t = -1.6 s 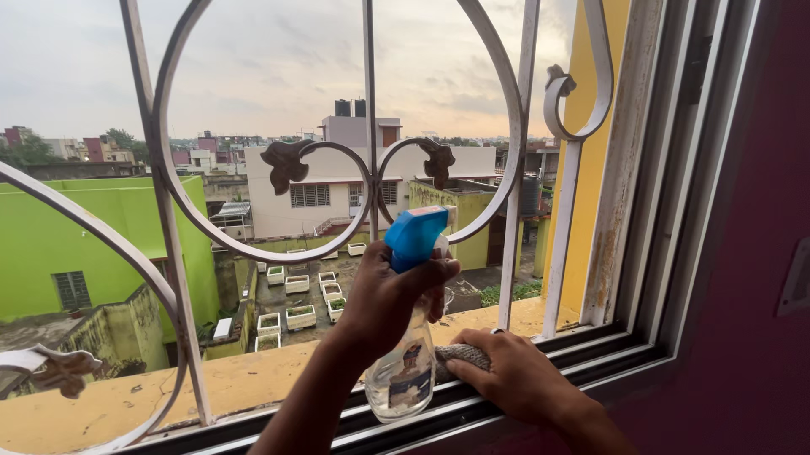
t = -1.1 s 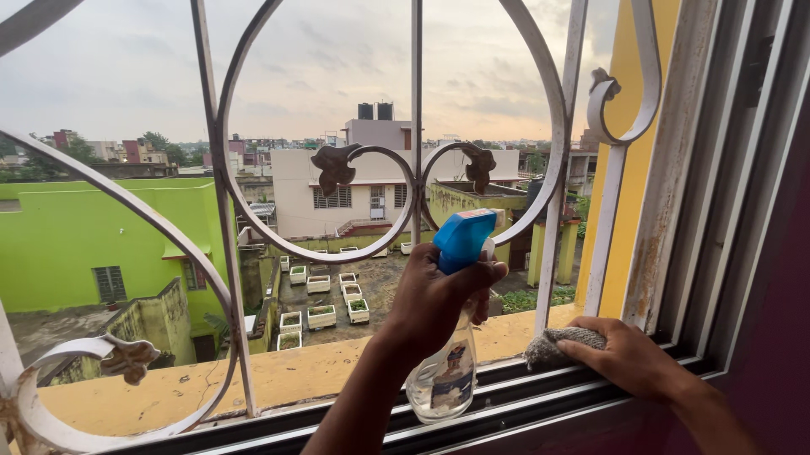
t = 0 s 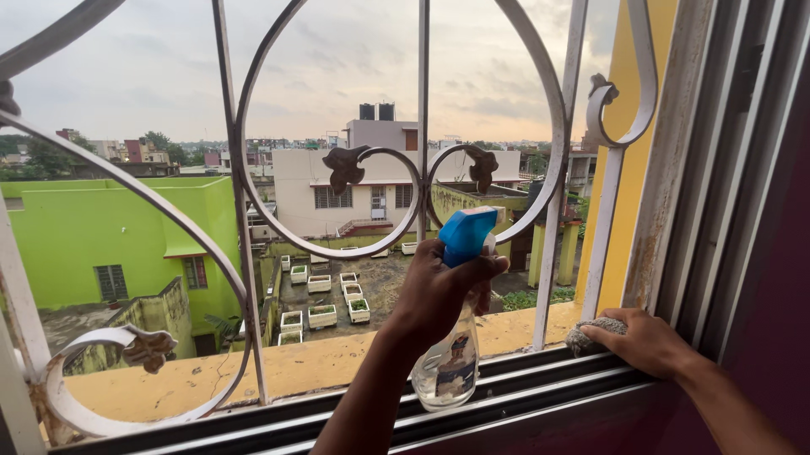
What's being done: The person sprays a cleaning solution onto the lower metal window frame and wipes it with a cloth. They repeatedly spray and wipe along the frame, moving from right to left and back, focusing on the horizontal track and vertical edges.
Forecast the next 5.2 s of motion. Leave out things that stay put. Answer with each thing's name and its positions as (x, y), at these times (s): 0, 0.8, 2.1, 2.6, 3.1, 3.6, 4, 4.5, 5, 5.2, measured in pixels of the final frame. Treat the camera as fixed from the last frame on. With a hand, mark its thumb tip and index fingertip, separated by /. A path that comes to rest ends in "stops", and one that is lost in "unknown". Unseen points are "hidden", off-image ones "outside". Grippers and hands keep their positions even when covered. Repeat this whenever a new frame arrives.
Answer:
grey cleaning cloth: (595, 335) (499, 355) (520, 353) (527, 351) (595, 330) (563, 340) (508, 357) (597, 330) (608, 342) (533, 361)
right hand: (589, 330)/(607, 319) (516, 372)/(500, 346) (506, 370)/(531, 331) (515, 363)/(536, 328) (593, 329)/(608, 317) (558, 341)/(573, 319) (501, 367)/(507, 340) (612, 331)/(609, 315) (590, 344)/(603, 347) (517, 365)/(525, 364)

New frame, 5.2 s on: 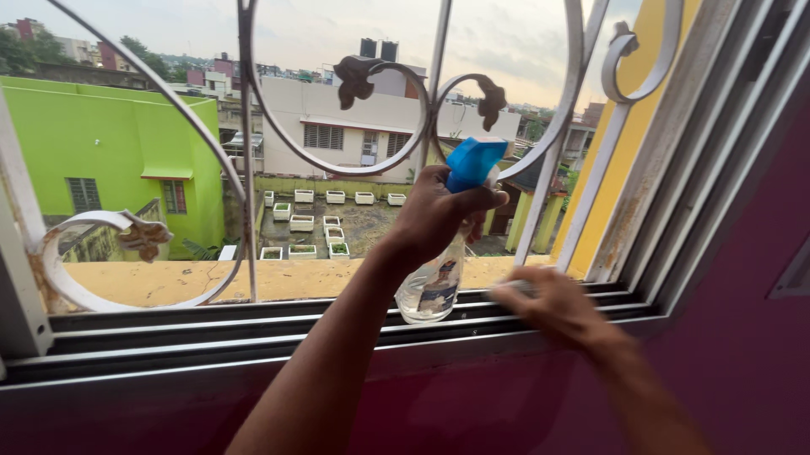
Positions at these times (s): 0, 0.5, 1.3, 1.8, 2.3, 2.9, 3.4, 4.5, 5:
clear spray bottle with blue trigger head: (444, 238) (445, 238) (444, 237) (443, 238) (447, 238) (449, 240) (448, 239) (414, 234) (371, 231)
grey cleaning cloth: (511, 291) (539, 286) (511, 290) (593, 283) (537, 289) (556, 283) (579, 279) (453, 292) (538, 282)
left hand: (503, 199)/(485, 208) (502, 197)/(486, 207) (499, 195)/(483, 205) (500, 199)/(486, 209) (504, 200)/(488, 211) (505, 202)/(491, 210) (504, 201)/(489, 209) (460, 188)/(452, 197) (413, 186)/(407, 195)
right hand: (496, 292)/(503, 295) (541, 290)/(541, 283) (509, 303)/(512, 289) (608, 300)/(600, 282) (527, 305)/(531, 286) (559, 289)/(562, 272) (572, 286)/(597, 267) (437, 294)/(443, 278) (534, 287)/(543, 268)

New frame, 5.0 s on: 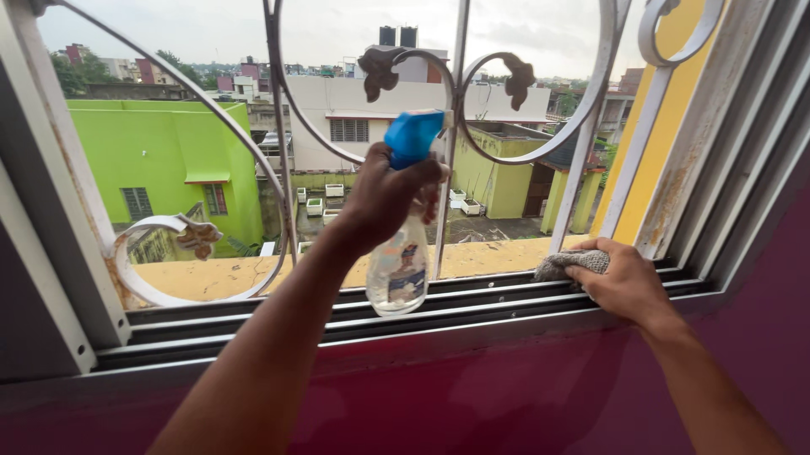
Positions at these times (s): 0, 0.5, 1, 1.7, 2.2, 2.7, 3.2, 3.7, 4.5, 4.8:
clear spray bottle with blue trigger head: (402, 220) (373, 225) (369, 225) (370, 224) (371, 226) (370, 226) (371, 224) (372, 225) (275, 226) (250, 227)
grey cleaning cloth: (572, 265) (533, 278) (503, 288) (500, 289) (438, 293) (457, 289) (555, 279) (480, 285) (519, 281) (529, 281)
left hand: (442, 174)/(436, 183) (412, 174)/(405, 187) (405, 172)/(400, 184) (406, 175)/(401, 184) (408, 173)/(403, 182) (408, 174)/(403, 181) (409, 173)/(404, 182) (408, 175)/(405, 185) (306, 171)/(302, 179) (278, 167)/(277, 178)
right hand: (567, 270)/(576, 250) (513, 290)/(518, 278) (508, 304)/(485, 271) (501, 302)/(494, 298) (440, 307)/(424, 303) (471, 301)/(448, 286) (554, 296)/(544, 279) (469, 302)/(462, 288) (509, 296)/(501, 283) (514, 294)/(509, 281)

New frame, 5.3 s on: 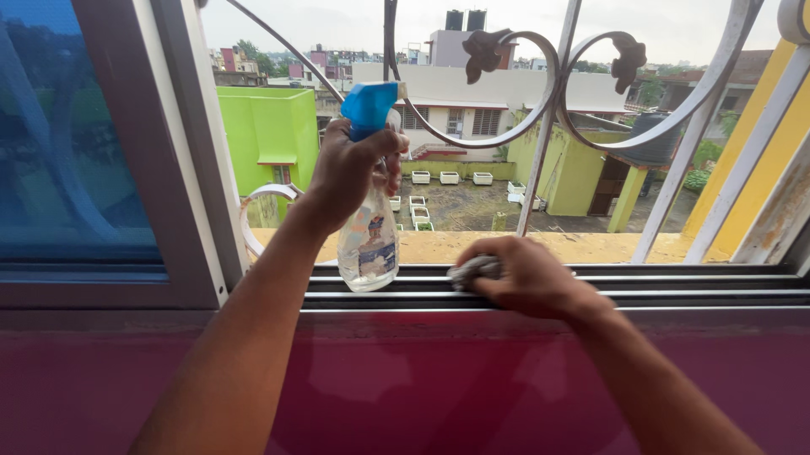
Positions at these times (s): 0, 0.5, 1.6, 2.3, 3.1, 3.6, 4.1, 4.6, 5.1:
clear spray bottle with blue trigger head: (370, 195) (368, 196) (400, 228) (404, 231) (405, 233) (395, 230) (393, 231) (384, 235) (383, 236)
grey cleaning cloth: (476, 272) (447, 269) (547, 262) stops
left hand: (399, 140)/(398, 149) (400, 143)/(399, 152) (461, 238)/(445, 237) (465, 247)/(447, 244) (456, 249)/(442, 244) (450, 246)/(438, 237) (443, 249)/(432, 245) (429, 252)/(419, 250) (428, 253)/(419, 249)
right hand: (477, 284)/(462, 274) (443, 282)/(433, 270) (547, 271)/(534, 260) stops

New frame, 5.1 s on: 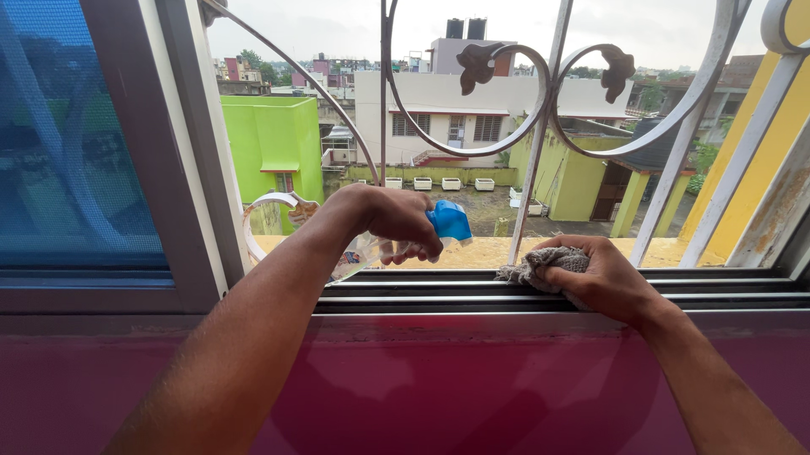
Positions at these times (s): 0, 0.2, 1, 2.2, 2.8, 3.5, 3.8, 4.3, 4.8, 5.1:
clear spray bottle with blue trigger head: (382, 240) (382, 240) (381, 239) (368, 213) (351, 209) (280, 202) (278, 206) (284, 204) (272, 206) (275, 203)
grey cleaning cloth: (547, 267) (547, 266) (545, 265) (432, 276) (581, 274) (341, 274) (399, 275) (510, 276) (386, 274) (336, 276)
left hand: (427, 257)/(418, 253) (425, 257)/(418, 253) (425, 257)/(415, 254) (432, 187)/(419, 190) (408, 176)/(391, 184) (327, 152)/(325, 164) (324, 157)/(314, 167) (329, 157)/(323, 168) (331, 160)/(315, 172) (322, 155)/(314, 168)
right hand: (546, 277)/(530, 262) (546, 276)/(530, 262) (543, 274)/(530, 261) (428, 288)/(426, 278) (566, 285)/(559, 279) (349, 285)/(338, 273) (395, 288)/(390, 276) (496, 288)/(496, 279) (388, 283)/(380, 281) (339, 289)/(333, 277)

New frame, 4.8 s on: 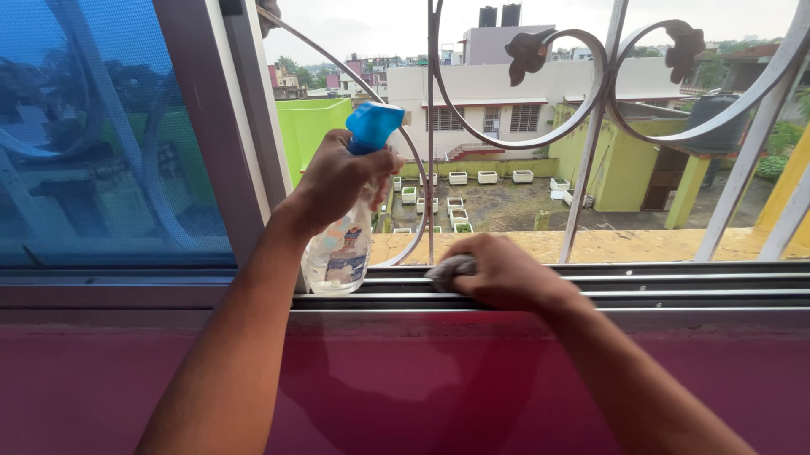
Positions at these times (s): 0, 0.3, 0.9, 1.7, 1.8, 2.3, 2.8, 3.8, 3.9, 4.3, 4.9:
grey cleaning cloth: (452, 272) (402, 274) (504, 273) (503, 274) (504, 273) (472, 277) (377, 271) (429, 268) (419, 267) (391, 271) (390, 272)
left hand: (403, 161)/(387, 173) (394, 157)/(386, 169) (394, 154)/(386, 165) (393, 158)/(386, 167) (394, 158)/(387, 168) (397, 158)/(391, 172) (383, 155)/(378, 168) (388, 149)/(384, 161) (387, 148)/(383, 162) (384, 151)/(376, 161) (379, 154)/(376, 162)
right hand: (455, 281)/(445, 279) (407, 287)/(400, 276) (500, 293)/(488, 275) (498, 294)/(487, 273) (497, 294)/(486, 273) (469, 289)/(466, 276) (369, 290)/(373, 271) (428, 282)/(422, 267) (417, 283)/(412, 269) (389, 283)/(383, 267) (384, 283)/(383, 271)

